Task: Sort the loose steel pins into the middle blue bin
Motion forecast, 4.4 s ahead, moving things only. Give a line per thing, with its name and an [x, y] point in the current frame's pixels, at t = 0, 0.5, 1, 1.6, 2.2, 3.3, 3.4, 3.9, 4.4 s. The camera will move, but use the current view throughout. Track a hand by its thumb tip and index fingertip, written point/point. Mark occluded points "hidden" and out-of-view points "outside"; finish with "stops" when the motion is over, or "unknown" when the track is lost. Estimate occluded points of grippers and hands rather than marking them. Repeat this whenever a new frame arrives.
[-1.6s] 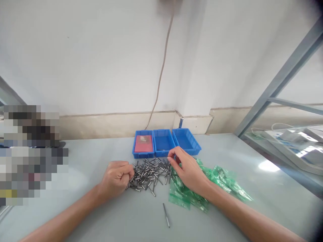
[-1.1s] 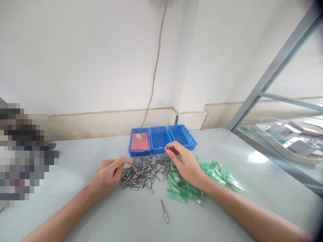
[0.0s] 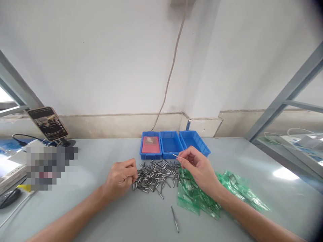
steel pin: [175, 155] [175, 153] [175, 153] [178, 152] [179, 149] [163, 144] stops
left hand: [126, 174]/[131, 184] [135, 162]/[145, 168] [133, 162]/[141, 172] [131, 162]/[133, 176] [133, 168]/[136, 180] [142, 168]/[151, 170] stops
right hand: [178, 156]/[183, 160] [178, 155]/[181, 159] [178, 154]/[182, 158] [180, 152]/[183, 158] [180, 151]/[182, 154] [179, 160]/[191, 170] [177, 161]/[184, 167] [186, 166]/[182, 167] [190, 160]/[182, 154]

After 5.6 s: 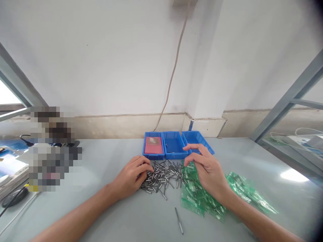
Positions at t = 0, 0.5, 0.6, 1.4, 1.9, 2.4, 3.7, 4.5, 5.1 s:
right hand: [196, 157]/[187, 167] [193, 155]/[187, 160] [195, 156]/[189, 164] [197, 157]/[192, 170] [192, 154]/[190, 158] [192, 157]/[195, 181] [197, 166]/[198, 174] [197, 160]/[192, 157] [195, 155]/[191, 153]

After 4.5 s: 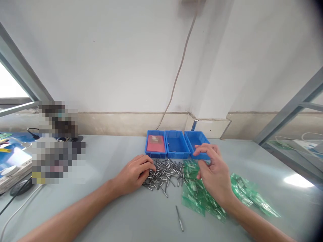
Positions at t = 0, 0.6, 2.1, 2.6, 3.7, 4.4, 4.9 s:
left hand: [147, 167]/[156, 172] [148, 168]/[156, 172] [158, 176]/[160, 178] [155, 172]/[157, 174] [156, 176]/[159, 174] stops
right hand: [200, 160]/[194, 157] [198, 155]/[194, 153] [182, 162]/[175, 165] [179, 175]/[171, 170] [179, 173]/[180, 177] [181, 189]/[178, 182] [187, 232]/[177, 192]

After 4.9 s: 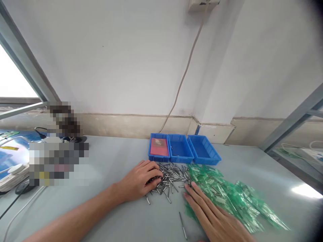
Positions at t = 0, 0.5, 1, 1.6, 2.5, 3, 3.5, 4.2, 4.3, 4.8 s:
right hand: [190, 241]/[181, 198] [193, 234]/[183, 199] [193, 238]/[183, 199] [193, 238]/[183, 198] outside/[189, 195] [192, 221]/[185, 189] [186, 198]/[183, 190] [180, 187]/[178, 175] [182, 183]/[178, 175] [186, 182]/[186, 186]

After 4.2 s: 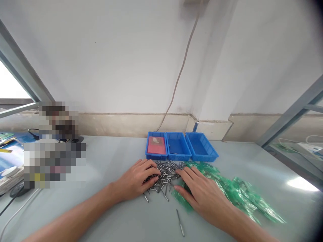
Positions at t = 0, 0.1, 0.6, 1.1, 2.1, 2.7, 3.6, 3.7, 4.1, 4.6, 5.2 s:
steel pin: hidden hidden hidden [180, 178] [187, 165] [183, 153] [188, 153] [186, 153] [190, 149] [180, 150] [180, 150]
right hand: [177, 185]/[175, 173] [180, 180]/[176, 173] [184, 179]/[183, 184] [185, 179]/[185, 183] [188, 161]/[190, 168] [184, 153]/[180, 151] [188, 154]/[188, 157] [185, 156]/[189, 159] [192, 149]/[191, 158] [175, 178]/[173, 174] [181, 167]/[181, 171]

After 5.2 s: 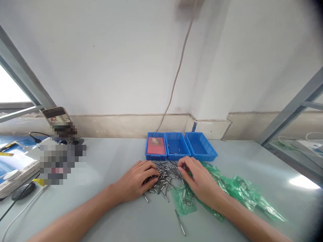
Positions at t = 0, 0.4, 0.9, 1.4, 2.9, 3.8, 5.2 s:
steel pin: [178, 167] [180, 163] [183, 162] [181, 159] [185, 157] [183, 155] [181, 158]
left hand: [156, 179]/[159, 178] [150, 173]/[158, 174] [139, 174]/[145, 185] [141, 173]/[145, 184] [142, 168]/[150, 172] [146, 170]/[154, 173] [148, 171]/[155, 175]
right hand: [180, 167]/[180, 171] [183, 163]/[180, 164] [188, 158]/[189, 162] [185, 160]/[191, 166] [186, 159]/[182, 160] [185, 156]/[182, 164] [183, 160]/[179, 165]

